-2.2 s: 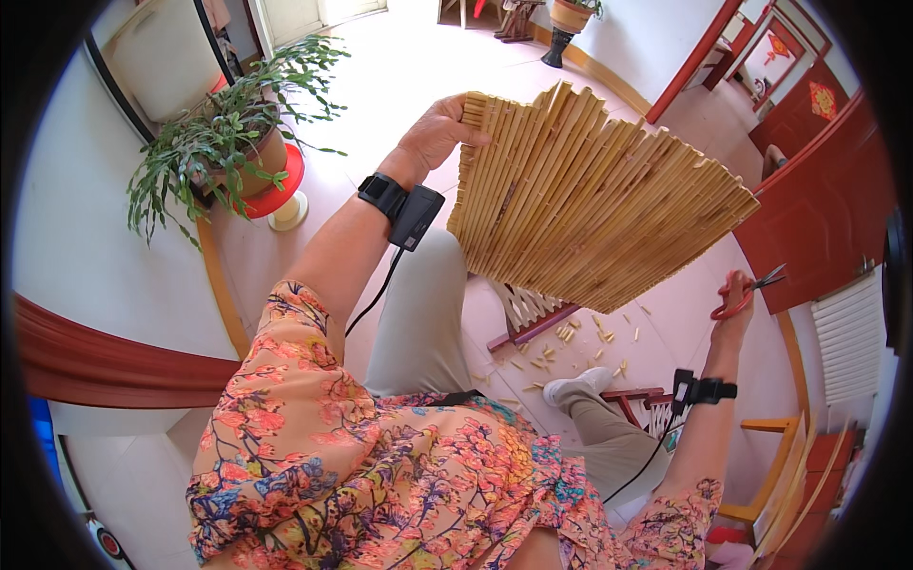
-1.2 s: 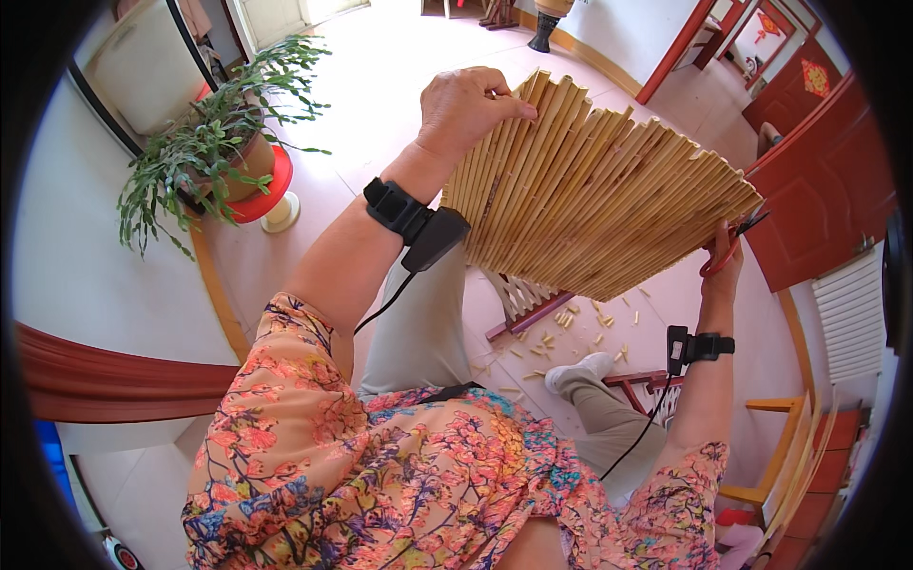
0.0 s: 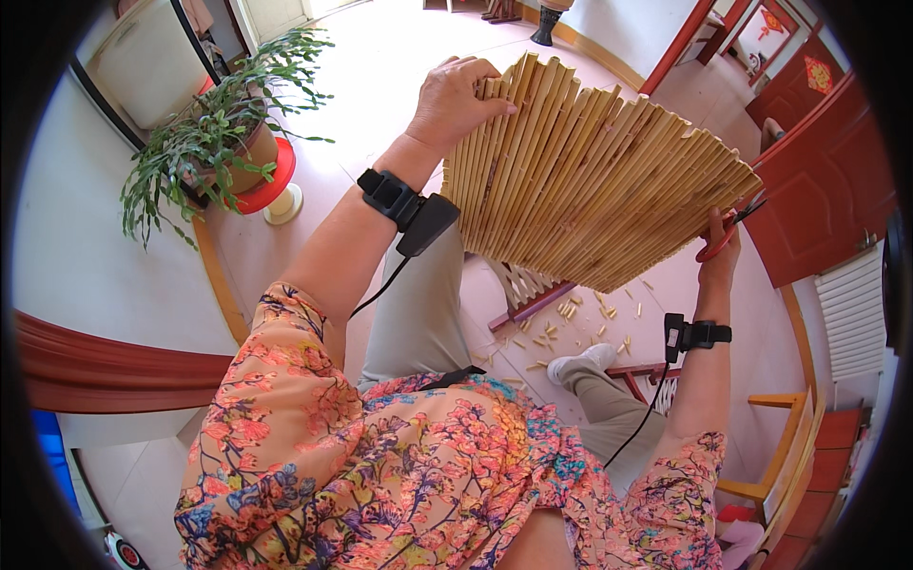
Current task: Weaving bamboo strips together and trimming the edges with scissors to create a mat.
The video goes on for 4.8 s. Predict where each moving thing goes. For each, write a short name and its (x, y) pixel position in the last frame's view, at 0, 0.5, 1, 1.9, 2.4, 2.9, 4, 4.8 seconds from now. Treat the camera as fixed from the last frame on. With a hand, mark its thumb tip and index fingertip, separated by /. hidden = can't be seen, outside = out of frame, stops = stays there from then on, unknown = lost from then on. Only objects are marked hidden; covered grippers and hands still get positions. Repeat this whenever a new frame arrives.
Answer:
woven bamboo strip mat: (585, 177) (590, 177) (582, 178) (604, 201) (632, 212) (669, 195) (599, 301) (581, 251)
red-handled scissors: (733, 221) (733, 220) (735, 222) (731, 243) (744, 297) (715, 323) (659, 357) (613, 352)
left hand: (514, 101)/(494, 76) (512, 100)/(495, 79) (508, 110)/(496, 71) (511, 141)/(477, 108) (569, 85)/(547, 49) (662, 82)/(647, 17) (622, 321)/(649, 326) (488, 213)/(497, 213)
right hand: (714, 204)/(715, 217) (717, 202)/(714, 210) (716, 203)/(711, 215) (716, 225)/(718, 236) (727, 279)/(726, 272) (708, 302)/(702, 303) (669, 352)/(647, 351) (597, 338)/(598, 338)

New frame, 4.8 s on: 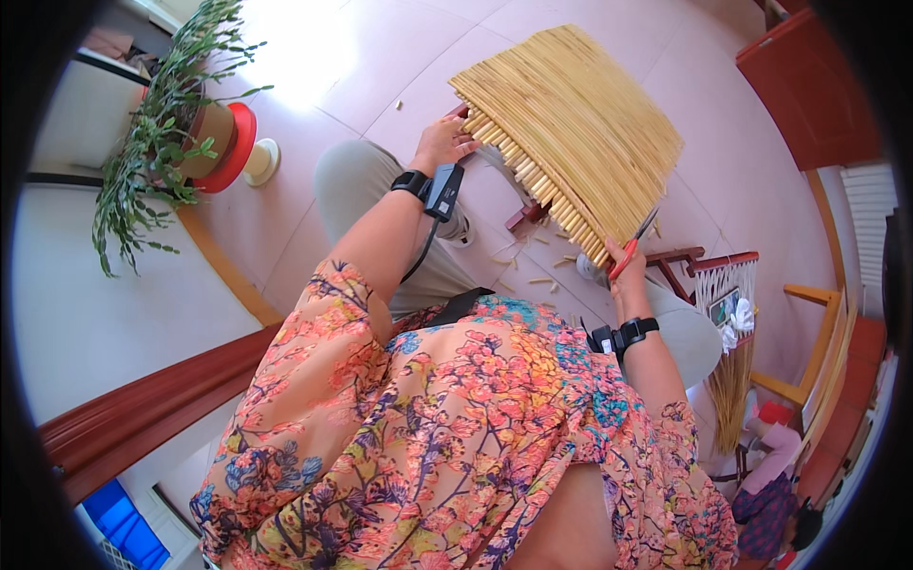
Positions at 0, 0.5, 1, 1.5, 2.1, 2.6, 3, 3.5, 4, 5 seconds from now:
red-handled scissors: (633, 244) (621, 250) (619, 253) (593, 210) (508, 153) (517, 149) (511, 144) (502, 147) (515, 146) (525, 147)
left hand: (456, 109)/(467, 107) (459, 124)/(456, 125) (457, 125)/(450, 128) (456, 136)/(452, 136) (475, 137)/(474, 149) (489, 139)/(494, 147) (495, 145)/(499, 149) (498, 145)/(502, 144) (493, 136)/(487, 137) (494, 136)/(494, 139)
right hand: (612, 229)/(613, 229) (593, 250)/(596, 254) (596, 251)/(600, 259) (583, 222)/(609, 227) (490, 159)/(525, 182) (496, 149)/(534, 178) (491, 149)/(535, 171) (484, 146)/(521, 167) (497, 141)/(528, 161) (508, 145)/(538, 170)

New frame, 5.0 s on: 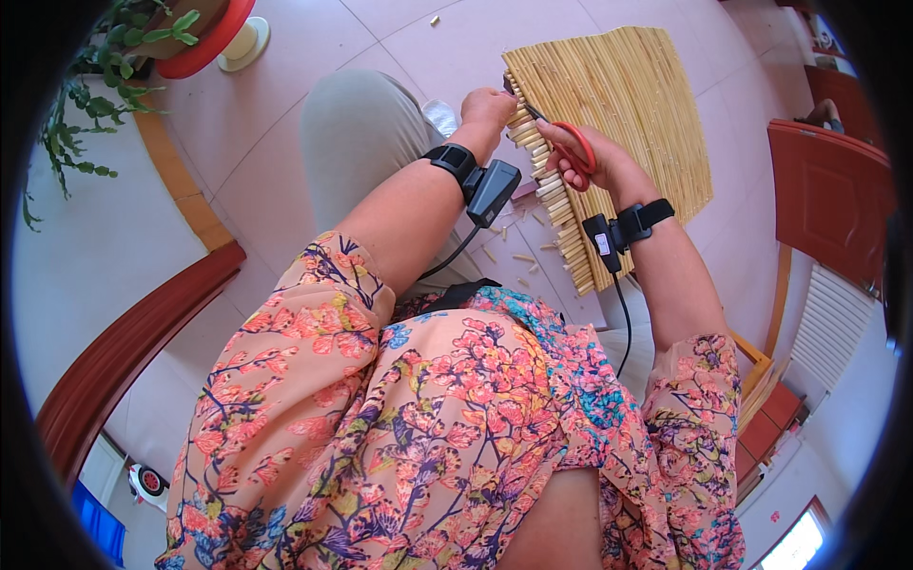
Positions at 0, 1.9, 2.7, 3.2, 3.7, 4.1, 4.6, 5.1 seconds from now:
woven bamboo strip mat: (616, 128) (592, 127) (598, 154) (565, 159) (578, 137) (589, 113) (582, 117) (587, 125)
red-handled scissors: (551, 127) (578, 136) (626, 282) (611, 273) (595, 263) (588, 258) (656, 224) (660, 200)
left hand: (512, 97)/(510, 100) (458, 96)/(453, 98) (505, 85)/(486, 94) (444, 128)/(447, 79) (484, 141)/(475, 135) (485, 138)/(479, 130) (467, 136)/(437, 116) (473, 170)/(449, 120)
right hand: (536, 118)/(553, 152) (555, 131)/(570, 164) (630, 274)/(607, 293) (609, 261)/(589, 273) (586, 254)/(573, 268) (582, 249)/(569, 264) (642, 212)/(638, 223) (646, 190)/(642, 198)

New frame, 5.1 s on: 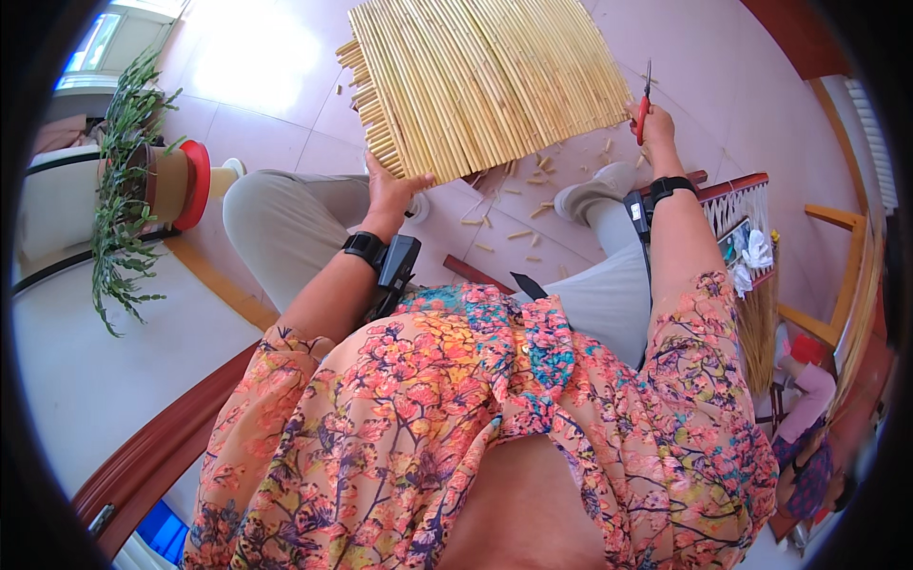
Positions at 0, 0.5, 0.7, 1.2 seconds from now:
red-handled scissors: (645, 101) (640, 109) (651, 116) (670, 103)
left hand: (426, 174)/(384, 143) (417, 166)/(379, 143) (409, 158)/(366, 140) (414, 159)/(365, 141)
right hand: (623, 99)/(628, 110) (615, 107)/(626, 116) (626, 109)/(634, 120) (649, 86)/(645, 99)

